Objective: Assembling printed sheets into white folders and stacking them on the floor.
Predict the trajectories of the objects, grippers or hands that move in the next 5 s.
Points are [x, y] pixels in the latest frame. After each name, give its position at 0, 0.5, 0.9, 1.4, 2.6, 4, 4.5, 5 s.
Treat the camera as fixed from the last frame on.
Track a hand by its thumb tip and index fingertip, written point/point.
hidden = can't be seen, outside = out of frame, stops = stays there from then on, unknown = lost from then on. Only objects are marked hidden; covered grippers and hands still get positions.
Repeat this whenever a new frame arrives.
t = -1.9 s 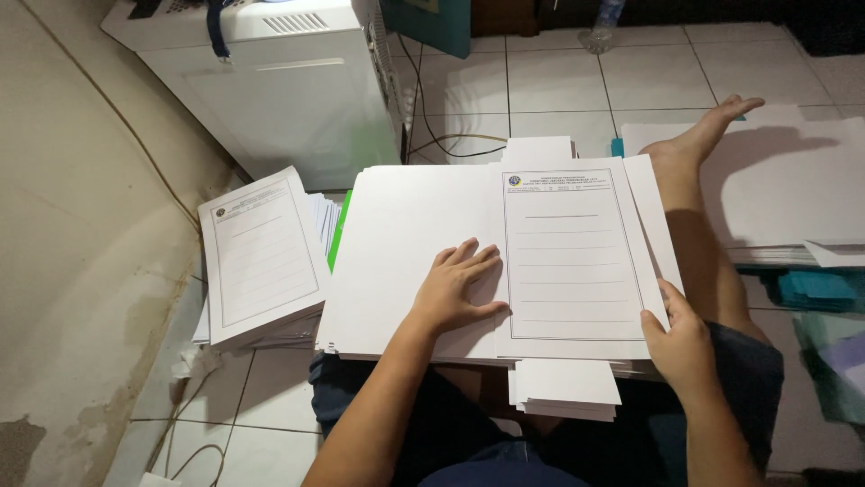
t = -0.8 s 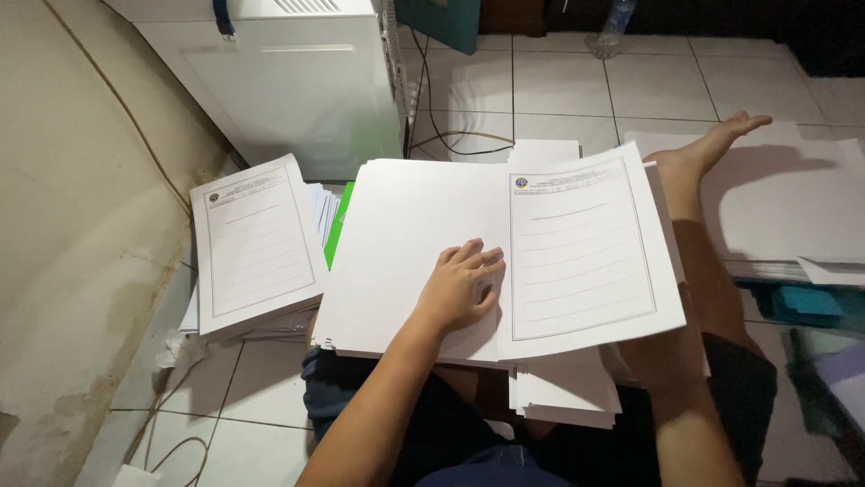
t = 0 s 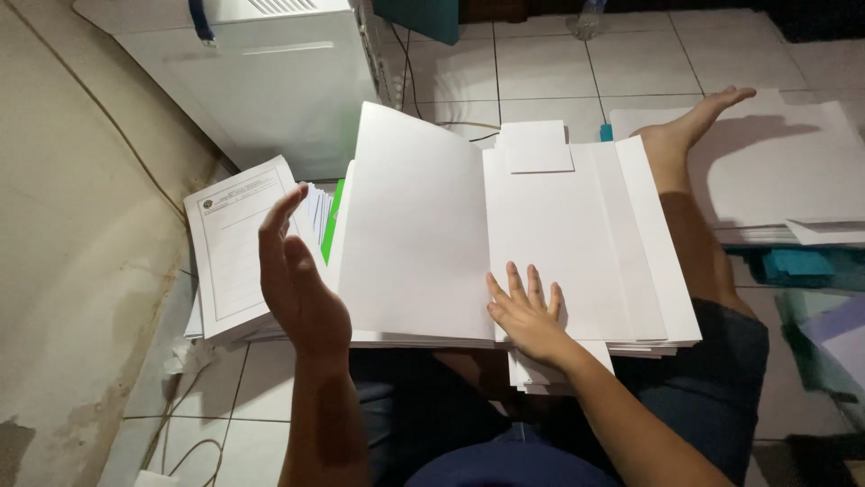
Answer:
left hand: [301, 243]/[320, 194] [477, 235]/[483, 209] [465, 236]/[470, 206] [464, 237]/[467, 208] [486, 242]/[477, 211] [487, 244]/[475, 213] [499, 242]/[476, 211] [507, 232]/[478, 208]
right hand: [488, 304]/[487, 276] [494, 321]/[488, 278] [498, 334]/[492, 285] [471, 205]/[480, 175] [539, 343]/[560, 359] [654, 307]/[643, 269] [578, 299]/[619, 263] [584, 184]/[602, 160]

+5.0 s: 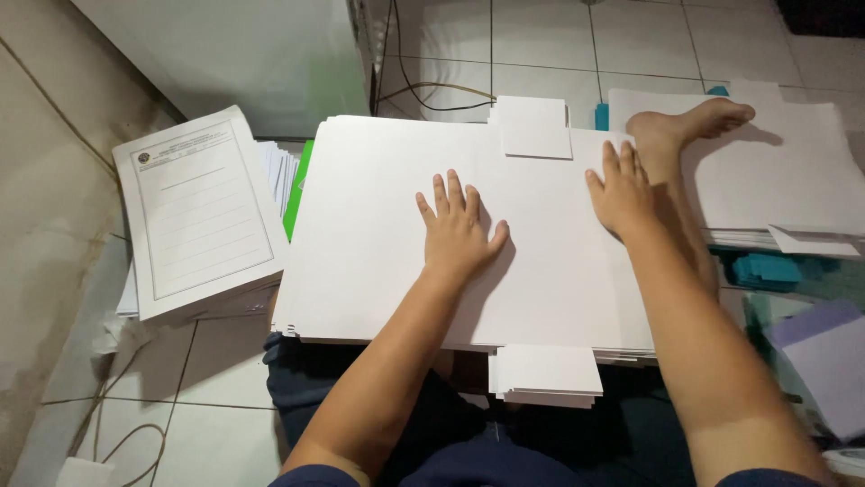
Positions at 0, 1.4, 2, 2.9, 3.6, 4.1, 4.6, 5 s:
white folder with printed cover: [470, 233] [479, 238] [481, 232] [486, 242] [485, 235] [488, 241] [367, 232] [367, 232]
left hand: [503, 224]/[471, 193] [492, 219]/[473, 194] [491, 217]/[472, 198] [497, 220]/[472, 193] [500, 219]/[492, 187] [494, 200]/[484, 168] [268, 264]/[262, 250] [193, 286]/[136, 295]
right hand: [588, 174]/[609, 148] [506, 162]/[524, 135] [537, 147]/[561, 131] [525, 388]/[526, 288] [504, 321]/[504, 277] [503, 319]/[505, 274] [377, 302]/[388, 258] [247, 284]/[257, 241]

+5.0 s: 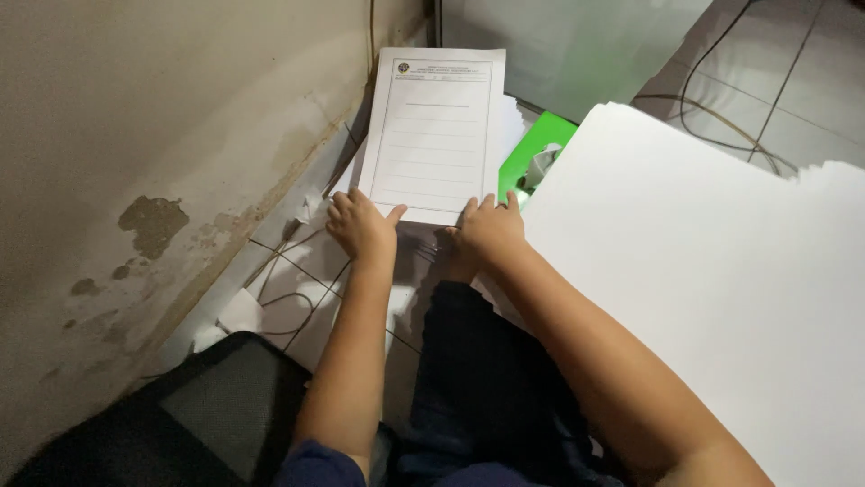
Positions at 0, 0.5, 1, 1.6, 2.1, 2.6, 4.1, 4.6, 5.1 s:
white folder with printed cover: [432, 135] [428, 105] [806, 261] [822, 354] [812, 339] [811, 341] [805, 343] [815, 342] [847, 375]
left hand: [401, 211]/[356, 197] [356, 168]/[366, 164] [616, 349]/[626, 347] [647, 386]/[716, 385] [633, 381]/[712, 378] [638, 374]/[711, 372] [647, 402]/[696, 365] [667, 396]/[708, 367] [665, 471]/[735, 420]
right hand: [450, 233]/[472, 197] [448, 207]/[477, 177] outside outside [855, 418]/outside [860, 410]/outside [856, 429]/[860, 422] outside outside

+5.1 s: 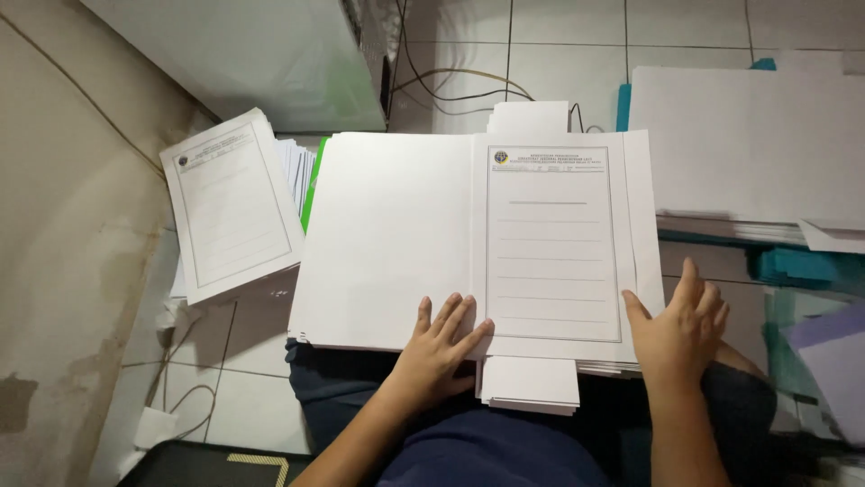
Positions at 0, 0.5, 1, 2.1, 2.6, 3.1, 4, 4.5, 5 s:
white folder with printed cover: [551, 246] [547, 250] [544, 249] [471, 246] [484, 250] [488, 260] [478, 250] [470, 255] [472, 259]
left hand: [471, 378]/[485, 319] [472, 327]/[480, 288] [468, 326]/[477, 284] [276, 358]/[298, 306] [485, 202]/[492, 175] [492, 199]/[487, 162] [495, 201]/[489, 160] [493, 195]/[479, 156] [501, 207]/[488, 160]
right hand: [616, 297]/[679, 265] [576, 319]/[642, 290] [607, 310]/[637, 287] [460, 314]/[463, 273] [452, 316]/[469, 272] [524, 295]/[540, 252] [581, 243]/[603, 208] [604, 239]/[620, 206] [607, 206]/[619, 172]

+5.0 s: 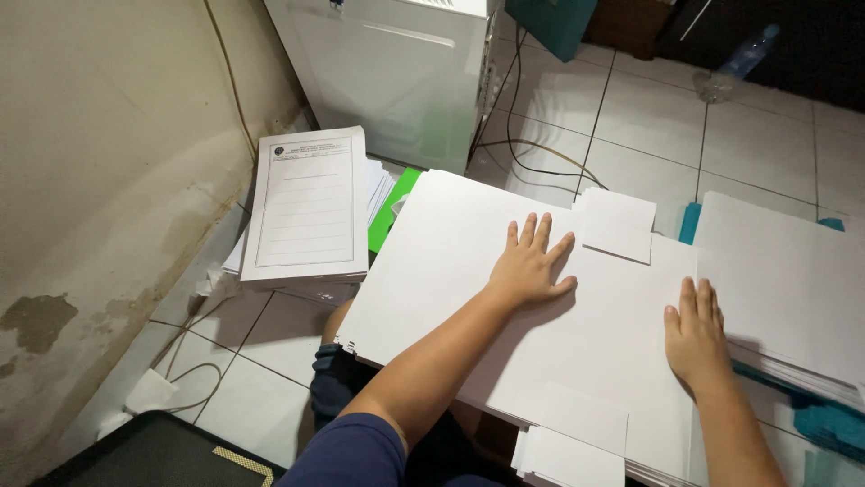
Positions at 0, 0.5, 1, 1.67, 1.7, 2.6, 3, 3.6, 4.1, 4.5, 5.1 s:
white folder with printed cover: [524, 322] [523, 323] [538, 346] [530, 332] [528, 330] [529, 301] [534, 294] [549, 307] [587, 330] [569, 317] [556, 333]
left hand: [575, 280]/[571, 234] [570, 267]/[563, 229] [571, 265]/[563, 228] [566, 264]/[560, 227] [565, 264]/[560, 227] [557, 258]/[559, 231] [558, 254]/[558, 227] [560, 255]/[557, 225] [563, 338]/[563, 298] [571, 226]/[560, 196] [525, 392]/[540, 354]
right hand: [670, 310]/[688, 282] [664, 296]/[679, 268] [603, 420]/[611, 415] [525, 422]/[526, 378] [535, 418]/[540, 374] [571, 243]/[612, 233] [569, 225]/[596, 217] [643, 348]/[689, 332] [633, 380]/[683, 359] [641, 379]/[697, 354] [638, 373]/[692, 349]

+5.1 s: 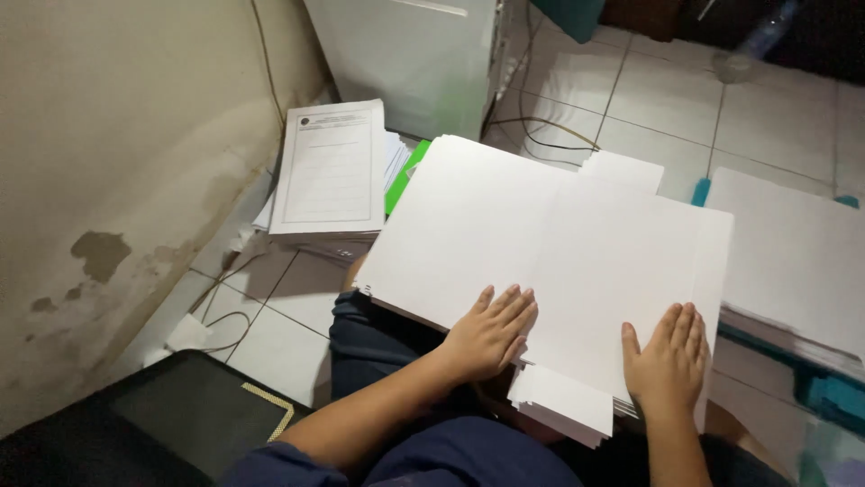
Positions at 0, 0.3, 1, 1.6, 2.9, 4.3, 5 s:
white folder with printed cover: [541, 264] [489, 227] [489, 227] [489, 227] [489, 227] [489, 227] hidden
white folder with printed cover: [331, 166] [331, 166] [331, 171] [318, 137] [622, 299] [543, 268] [541, 278]
left hand: [520, 337]/[535, 304] [364, 242]/[362, 232] [308, 233]/[272, 229] [252, 214]/[259, 208] [531, 318]/[548, 264] [445, 219]/[467, 193] [559, 238]/[564, 210]
right hand: [628, 327]/[681, 307] [520, 294]/[547, 275] [359, 242]/[358, 226] [381, 201]/[408, 177] [670, 364]/[699, 330] [526, 315]/[534, 282] [530, 310]/[551, 282]

